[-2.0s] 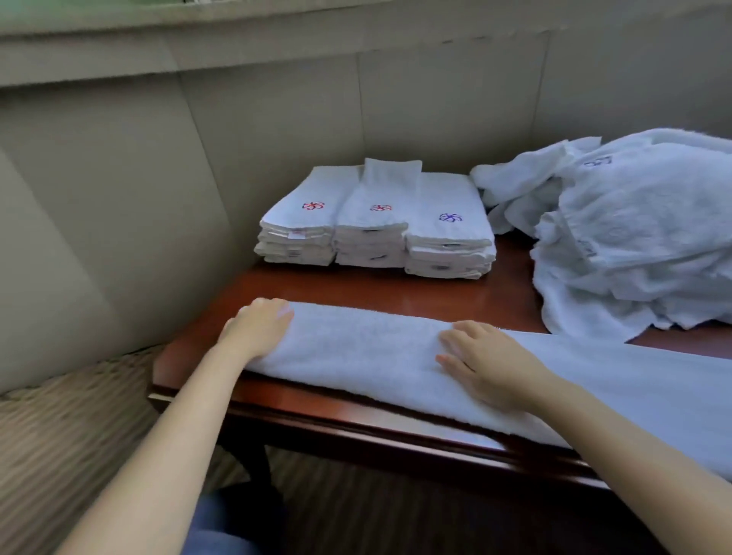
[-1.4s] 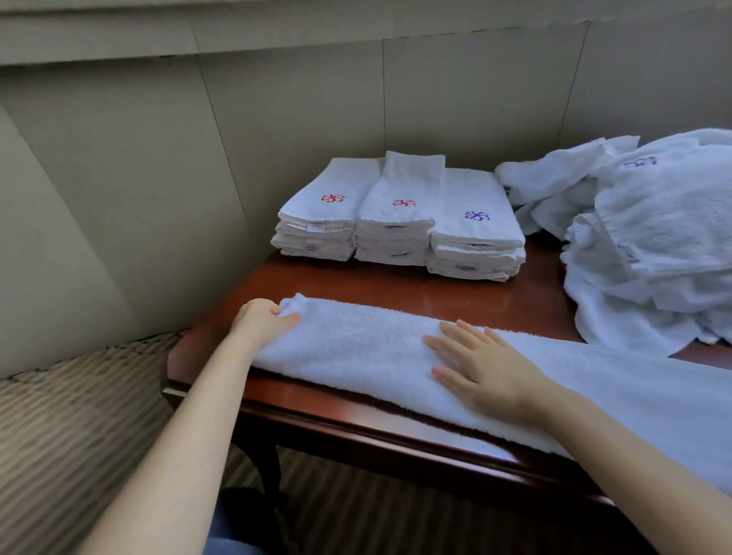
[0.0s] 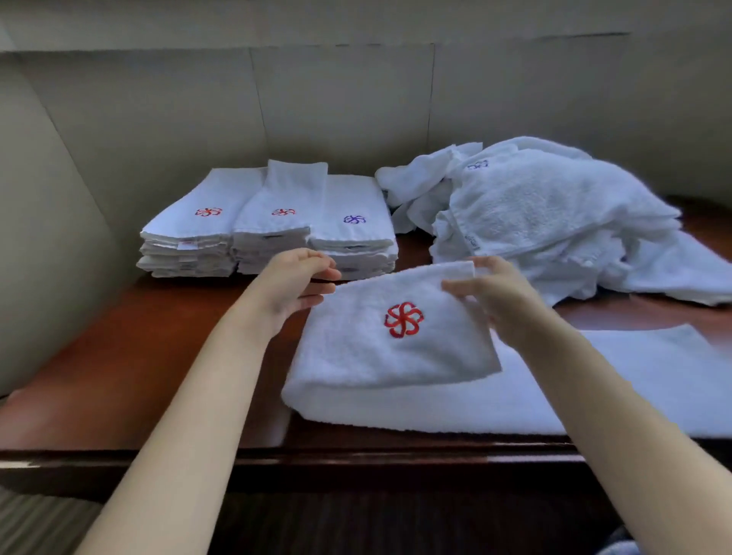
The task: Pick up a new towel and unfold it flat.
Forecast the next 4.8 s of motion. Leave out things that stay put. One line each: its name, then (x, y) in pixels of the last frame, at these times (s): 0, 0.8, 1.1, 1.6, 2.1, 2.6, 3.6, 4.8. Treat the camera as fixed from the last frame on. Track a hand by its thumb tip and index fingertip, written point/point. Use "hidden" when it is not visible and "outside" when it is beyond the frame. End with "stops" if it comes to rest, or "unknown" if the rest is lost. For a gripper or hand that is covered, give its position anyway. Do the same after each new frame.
white towel with red flower logo: (417, 355) (565, 363) (558, 377) (570, 377) (557, 376) (541, 365) (455, 399) (361, 213)
left hand: (329, 260)/(338, 265) (454, 339)/(410, 302) (456, 348)/(413, 307) (507, 358)/(496, 318) (464, 340)/(437, 303) (430, 332)/(392, 297) (371, 342)/(383, 311) (336, 199)/(329, 194)
right hand: (441, 289)/(446, 274) (708, 322)/(711, 294) (731, 361)/(717, 327) (565, 332)/(565, 297) (589, 354)/(591, 324) (596, 356)/(596, 321) (459, 328)/(445, 299) (371, 183)/(374, 194)

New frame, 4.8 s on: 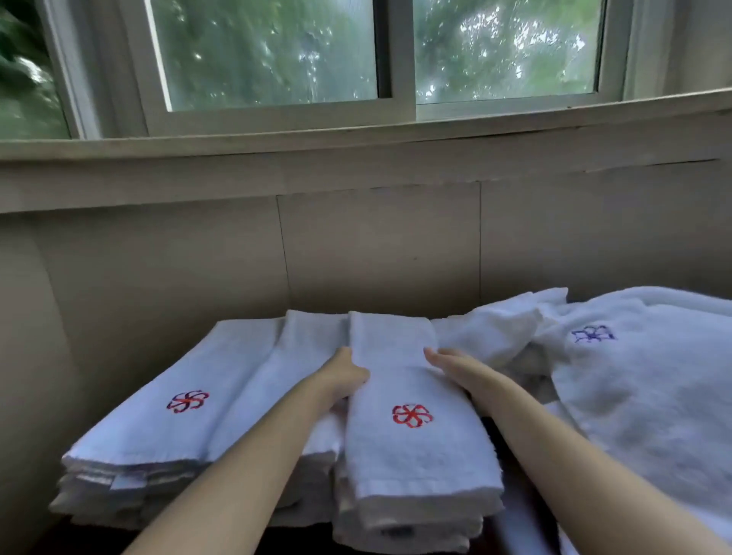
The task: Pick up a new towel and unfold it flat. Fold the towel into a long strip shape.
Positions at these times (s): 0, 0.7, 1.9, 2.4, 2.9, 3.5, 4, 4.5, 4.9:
white towel with red flower logo: (494, 328) (494, 328) (527, 351) outside outside outside outside outside outside
left hand: (372, 375)/(362, 362) (371, 351)/(367, 350) (510, 401)/(499, 342) outside outside outside outside outside outside
right hand: (422, 350)/(425, 361) (412, 359)/(416, 358) (551, 390)/(592, 399) outside outside unknown

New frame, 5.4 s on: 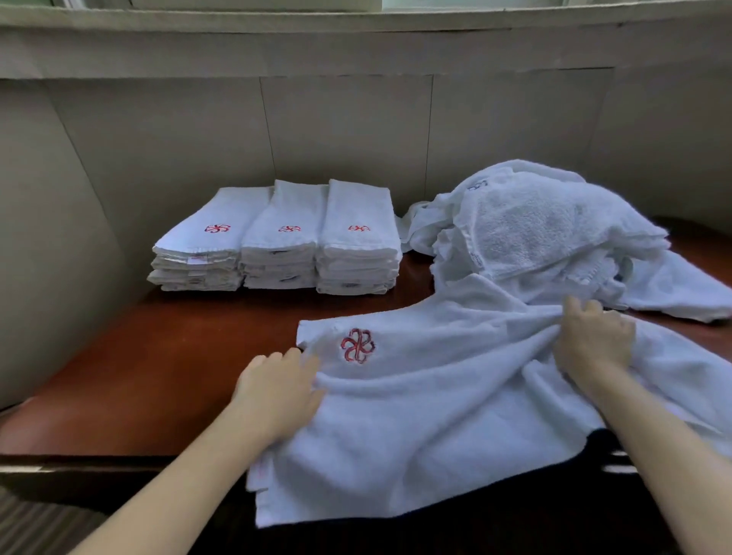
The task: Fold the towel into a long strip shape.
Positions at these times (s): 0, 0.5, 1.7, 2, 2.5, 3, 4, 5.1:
white towel with red flower logo: (480, 395) (483, 405) (382, 437) (368, 435) (383, 423) (365, 414) (376, 400) (385, 407)
left hand: (321, 381)/(315, 361) (318, 380)/(331, 376) (327, 337)/(319, 324) (314, 332)/(310, 321) (300, 327)/(295, 315) (266, 327)/(259, 318) (182, 315)/(183, 315) (192, 378)/(203, 365)
right hand: (576, 327)/(578, 316) (472, 388)/(458, 380) (497, 377)/(512, 362) (491, 394)/(485, 404) (587, 343)/(591, 338) (487, 336)/(482, 316) (531, 306)/(515, 302) (456, 382)/(441, 370)

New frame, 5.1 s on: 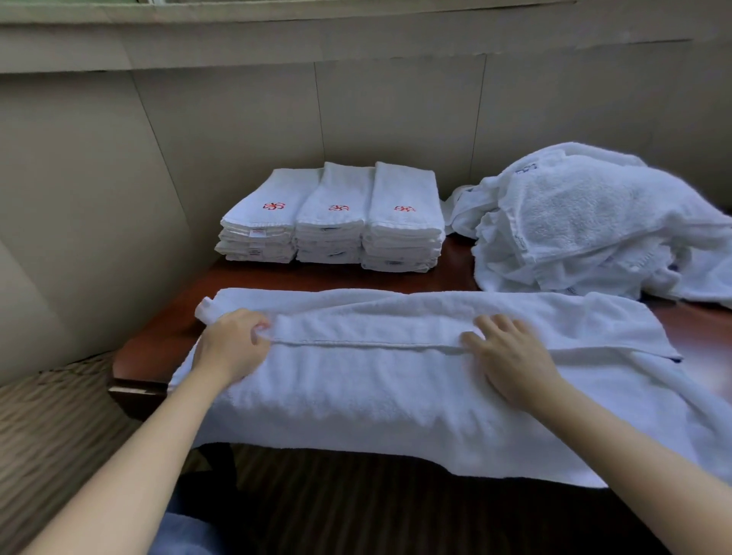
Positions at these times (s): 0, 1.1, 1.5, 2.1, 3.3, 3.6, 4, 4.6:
white towel with red flower logo: (423, 372) (407, 374) (432, 375) (433, 373) (427, 372) (430, 377) (432, 378) (423, 373)
left hand: (256, 333)/(264, 324) (384, 325)/(369, 304) (463, 322)/(437, 296) (453, 327)/(436, 299) (510, 332)/(493, 296) (513, 334)/(492, 296) (514, 334)/(491, 297) (347, 327)/(343, 302)
right hand: (491, 355)/(478, 344) (639, 346)/(634, 312) (695, 353)/(683, 338) (719, 355)/(696, 360) (670, 321)/(672, 309) (678, 337)/(671, 337) (690, 326)/(684, 307) (537, 319)/(541, 305)

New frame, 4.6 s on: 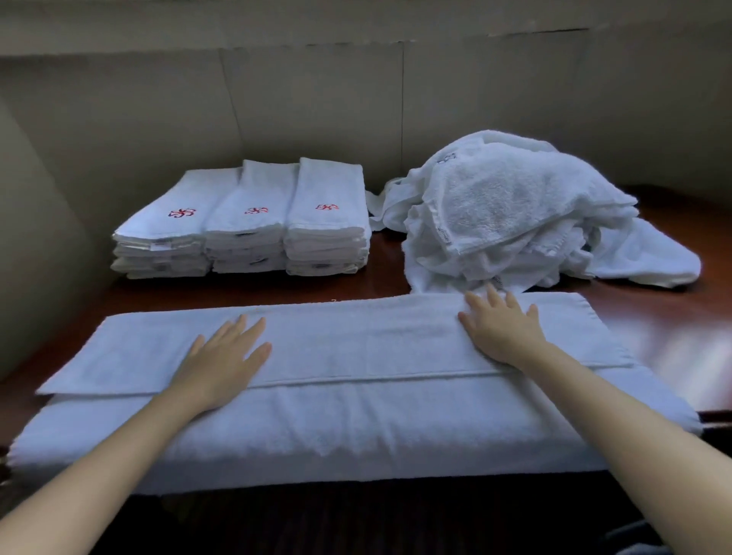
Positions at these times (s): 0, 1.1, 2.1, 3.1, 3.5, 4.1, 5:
white towel with red flower logo: (355, 383) (337, 382) (326, 339) (366, 334) (337, 338) (379, 351) (397, 357)
left hand: (266, 344)/(262, 315) (249, 457)/(245, 426) (100, 322)/(99, 344) (293, 312)/(270, 301) (328, 306)/(303, 294) (384, 324)/(378, 299) (344, 353)/(337, 318)
right hand: (464, 312)/(469, 297) (345, 393)/(286, 361) (359, 289)/(370, 298) (361, 290)/(386, 290) (521, 316)/(515, 322) (610, 338)/(614, 328) (446, 320)/(448, 300)

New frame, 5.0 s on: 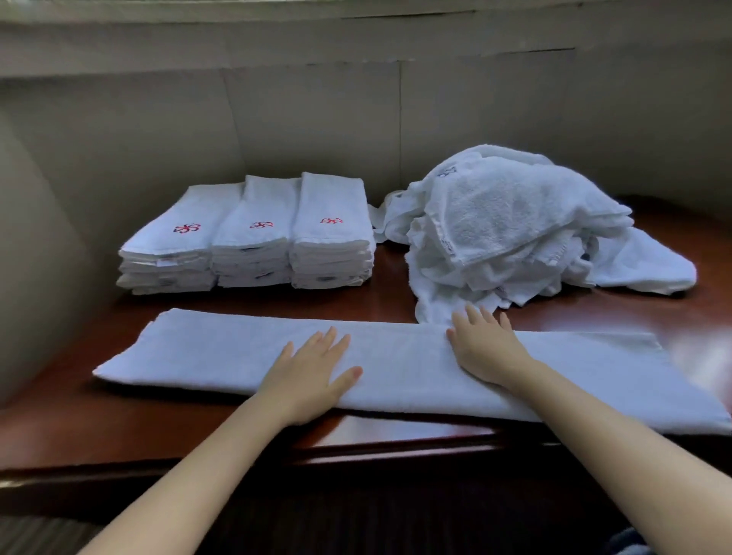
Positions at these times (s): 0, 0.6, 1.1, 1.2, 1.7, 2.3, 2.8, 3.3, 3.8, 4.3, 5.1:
white towel with red flower logo: (406, 368) (387, 364) (386, 334) (413, 358) (499, 356) (522, 371) (484, 358) (451, 385) (415, 405) (423, 405) (217, 212)
left hand: (354, 366)/(345, 331) (119, 347)/(76, 369) (344, 338)/(358, 311) (389, 384)/(407, 354) (382, 326)/(381, 312) (421, 352)/(374, 314) (341, 304)/(321, 302) (322, 319)/(283, 316) (358, 340)/(330, 307) (361, 350)/(360, 312) (147, 144)/(142, 72)
right hand: (453, 330)/(454, 311) (333, 369)/(328, 339) (423, 260)/(385, 296) (425, 283)/(404, 319) (582, 303)/(588, 315) (678, 352)/(693, 371) (563, 337)/(564, 316) (478, 360)/(497, 359) (415, 334)/(414, 317) (446, 367)/(410, 324) (268, 197)/(238, 119)

